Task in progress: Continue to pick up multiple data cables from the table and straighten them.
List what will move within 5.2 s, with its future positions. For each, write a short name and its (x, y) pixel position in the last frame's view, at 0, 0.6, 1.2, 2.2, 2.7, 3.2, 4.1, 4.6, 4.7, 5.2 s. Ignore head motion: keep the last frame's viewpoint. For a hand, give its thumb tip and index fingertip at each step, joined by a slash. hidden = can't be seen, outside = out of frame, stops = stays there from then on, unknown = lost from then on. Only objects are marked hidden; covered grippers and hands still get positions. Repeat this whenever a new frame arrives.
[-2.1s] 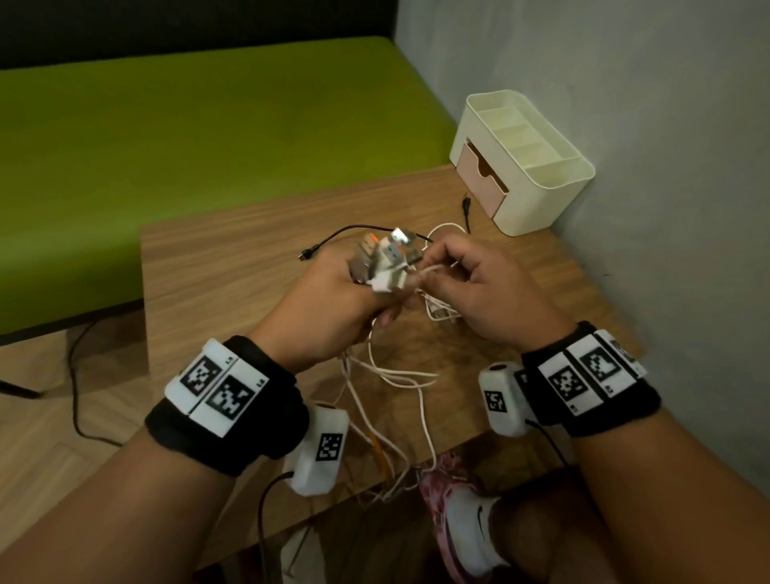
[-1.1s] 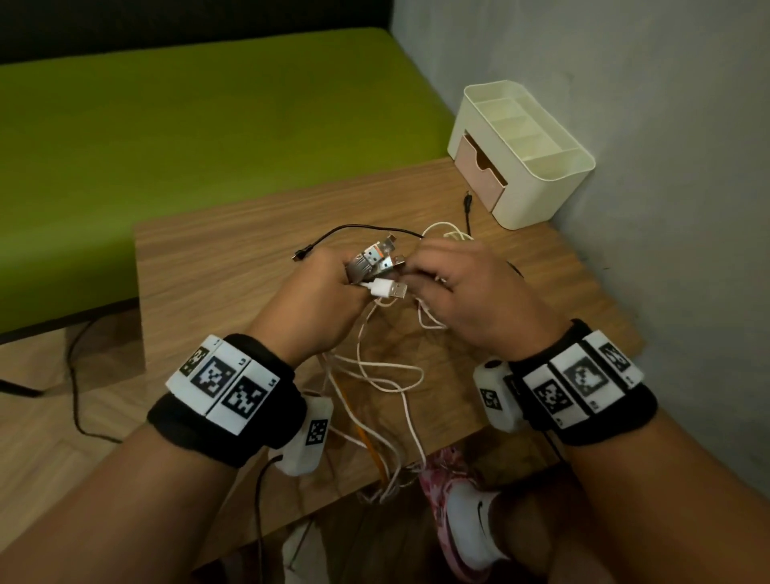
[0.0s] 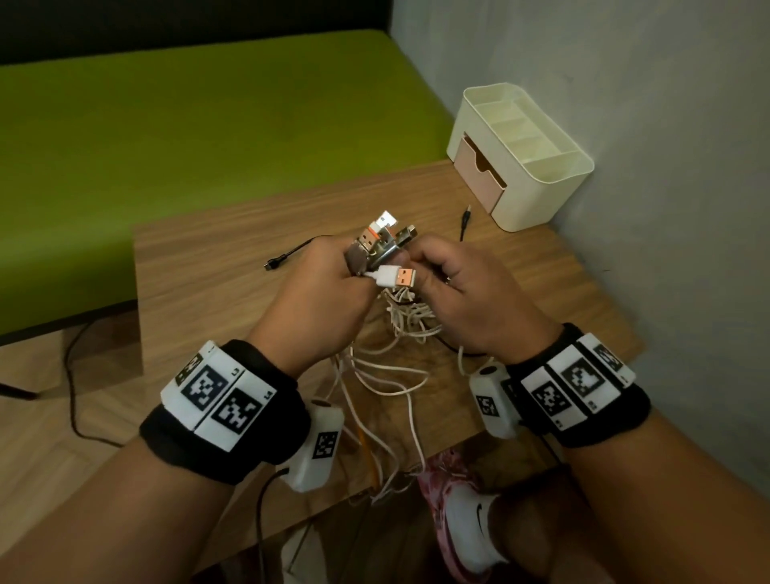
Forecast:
bundle of white and orange USB cables: (383, 250) (380, 257) (305, 222) (317, 231) (347, 220) (382, 255) (392, 265) (304, 202) (306, 203) (379, 252)
tangled white cables: (411, 313) (416, 322) (415, 288) (428, 285) (416, 287) (414, 306) (414, 308) (399, 287) (396, 292) (406, 304)
black cable: (301, 247) (301, 247) (301, 247) (380, 249) (379, 241) stops
left hand: (386, 268)/(372, 294) (407, 288)/(405, 284) (327, 228)/(335, 247) (337, 248)/(333, 274) (366, 222)/(368, 193) (388, 279)/(380, 297) (390, 280)/(400, 290) (332, 206)/(337, 237) (333, 210)/(342, 236) (378, 273)/(382, 290)
right hand: (396, 262)/(397, 270) (387, 256)/(408, 292) (423, 254)/(418, 264) (441, 247)/(435, 257) (416, 280)/(434, 303) (400, 280)/(410, 296) (409, 260)/(405, 266) (410, 275)/(400, 267) (400, 284)/(386, 263) (404, 258)/(397, 263)

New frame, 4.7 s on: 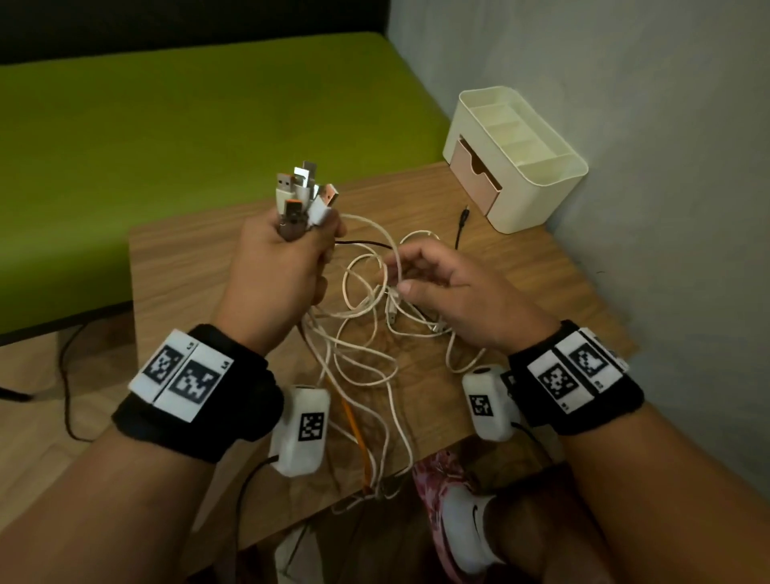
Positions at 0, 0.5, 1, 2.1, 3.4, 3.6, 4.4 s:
bundle of white and orange USB cables: (302, 205) (375, 254) (317, 220) (290, 215) (348, 268) (333, 267) (331, 261)
tangled white cables: (392, 294) (402, 305) (403, 282) (432, 276) (432, 276) (430, 267) (419, 274)
black cable: (375, 243) (375, 243) (416, 288) (446, 288) stops
left hand: (329, 212)/(338, 238) (374, 275)/(378, 291) (332, 236)/(346, 208) (315, 216)/(330, 231) (382, 268)/(384, 296) (366, 271)/(367, 296) (360, 269)/(354, 301)
right hand: (396, 286)/(381, 265) (399, 259)/(393, 264) (414, 251)/(409, 263) (406, 362)/(422, 376) (397, 406)/(374, 394) (423, 315)/(418, 316) (439, 305)/(434, 291)

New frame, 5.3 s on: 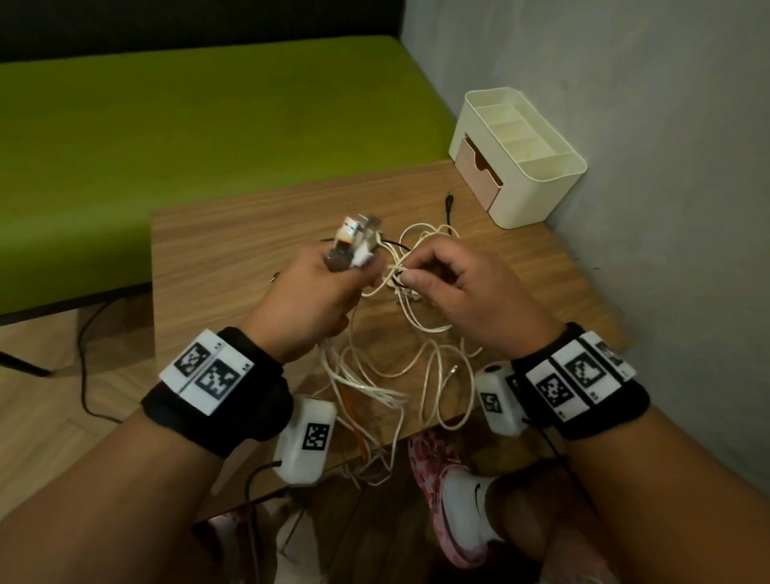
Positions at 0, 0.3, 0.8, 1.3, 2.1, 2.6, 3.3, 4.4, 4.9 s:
bundle of white and orange USB cables: (354, 243) (333, 248) (384, 267) (330, 234) (380, 260) (282, 189) (342, 223) (310, 217) (383, 272)
tangled white cables: (407, 271) (422, 269) (422, 296) (415, 277) (423, 255) (397, 243) (378, 277) (375, 253) (392, 245)
black cable: (399, 247) (417, 276) (331, 248) (331, 248) (331, 248) (392, 247) (377, 223) (386, 275) (343, 248)
left hand: (378, 256)/(371, 282) (354, 265)/(347, 289) (389, 291)/(389, 308) (368, 247)/(369, 276) (381, 274)/(393, 272) (326, 203)/(334, 227) (372, 236)/(376, 261) (344, 230)/(352, 251) (377, 295)/(378, 305)
right hand: (403, 272)/(405, 269) (438, 253)/(431, 258) (413, 283)/(413, 283) (441, 281)/(422, 254) (406, 287)/(403, 290) (424, 288)/(429, 266) (384, 293)/(386, 276) (381, 267)/(393, 284) (392, 295)/(393, 290)

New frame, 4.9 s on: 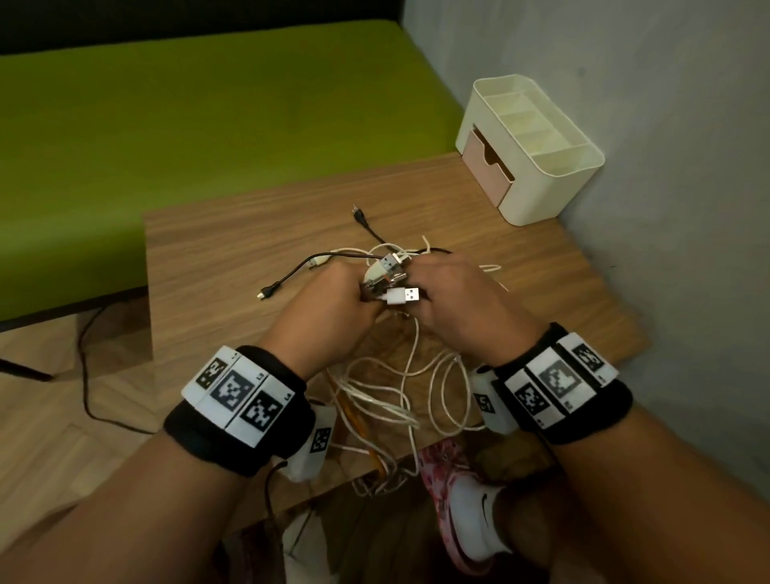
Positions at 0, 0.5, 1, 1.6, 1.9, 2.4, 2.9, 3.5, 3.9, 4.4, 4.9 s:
bundle of white and orange USB cables: (391, 279) (176, 161) (299, 205) (376, 265) (299, 196) (333, 234) (448, 302) (474, 276) (352, 233) (338, 288) (355, 250)
tangled white cables: (403, 253) (380, 259) (371, 259) (429, 239) (436, 256) (440, 262) (584, 375) (584, 375) (584, 375) (584, 375) (446, 270)
black cable: (349, 254) (382, 265) (403, 256) (428, 245) (478, 286) stops
left hand: (386, 303)/(387, 315) (233, 157)/(248, 189) (342, 217)/(349, 247) (378, 283)/(381, 300) (352, 213)/(348, 241) (367, 255)/(367, 283) (466, 326)/(469, 360) (513, 295)/(519, 342) (404, 238)/(419, 282) (374, 298)/(382, 333) (378, 262)/(375, 289)
right hand: (401, 302)/(402, 296) (384, 311)/(404, 270) (367, 291)/(360, 280) (392, 270)/(382, 277) (398, 294)/(414, 309) (410, 298)/(436, 280) (520, 348)/(550, 245) (558, 470)/(519, 358) outside/(380, 446) (395, 498)/(347, 369) (410, 296)/(388, 292)

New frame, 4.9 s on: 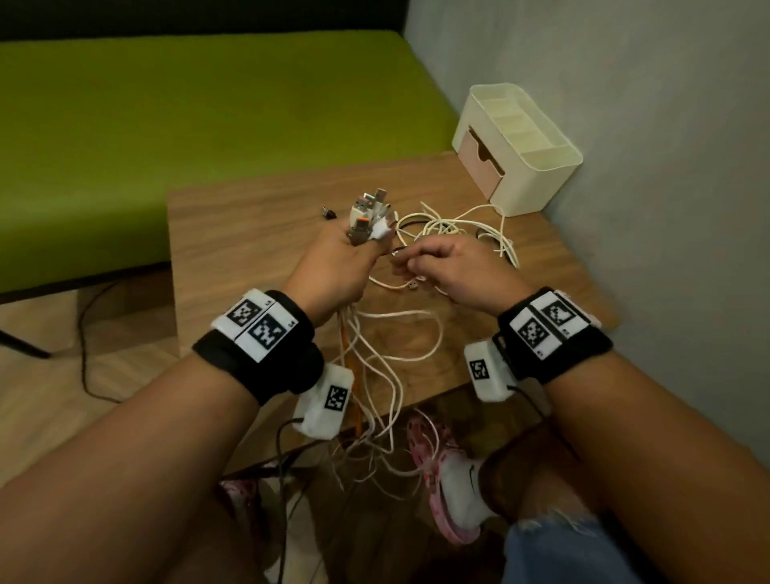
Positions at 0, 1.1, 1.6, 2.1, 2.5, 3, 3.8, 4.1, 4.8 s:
bundle of white and orange USB cables: (369, 218) (343, 197) (350, 201) (366, 205) (384, 210) (392, 220) (335, 187) (395, 229) (375, 213)
tangled white cables: (448, 232) (443, 222) (448, 219) (429, 240) (434, 251) (435, 247) (446, 216) (448, 208) (475, 218)
left hand: (388, 228)/(385, 253) (367, 207)/(365, 232) (374, 209)/(369, 237) (394, 225)/(385, 231) (410, 221)/(406, 238) (417, 238)/(414, 246) (382, 208)/(357, 211) (425, 252)/(413, 255) (395, 229)/(394, 223)
right hand: (414, 263)/(394, 259) (411, 265)/(411, 270) (403, 286)/(404, 260) (415, 239)/(423, 208) (403, 240)/(408, 207) (402, 217)/(407, 208) (420, 269)/(428, 269) (416, 234)/(419, 234) (412, 252)/(407, 253)

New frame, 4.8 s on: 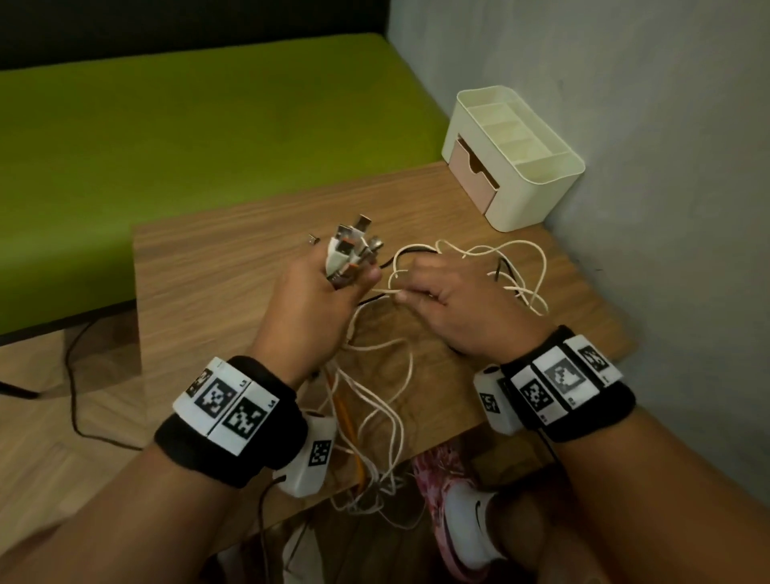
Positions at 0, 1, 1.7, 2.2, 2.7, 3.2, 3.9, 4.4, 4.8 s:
bundle of white and orange USB cables: (350, 253) (296, 225) (358, 258) (313, 241) (335, 246) (344, 247) (308, 238) (308, 230) (299, 245)
tangled white cables: (463, 259) (417, 278) (399, 302) (388, 300) (400, 298) (384, 310) (379, 298) (375, 281) (383, 284)
black cable: (409, 250) (409, 250) (409, 250) (409, 250) (409, 250) (409, 250) (409, 250) (409, 250) (392, 323)
left hand: (374, 269)/(373, 263) (318, 232)/(316, 208) (383, 278)/(382, 274) (338, 259)/(344, 264) (365, 278)/(354, 247) (375, 275)/(362, 250) (351, 263)/(336, 238) (356, 253)/(340, 252) (332, 260)/(316, 254)
right hand: (397, 292)/(393, 291) (426, 244)/(430, 249) (391, 259)/(389, 258) (393, 284)/(393, 274) (409, 253)/(405, 259) (386, 271)/(380, 269) (384, 277)/(392, 293) (375, 291)/(387, 292) (398, 258)/(390, 258)

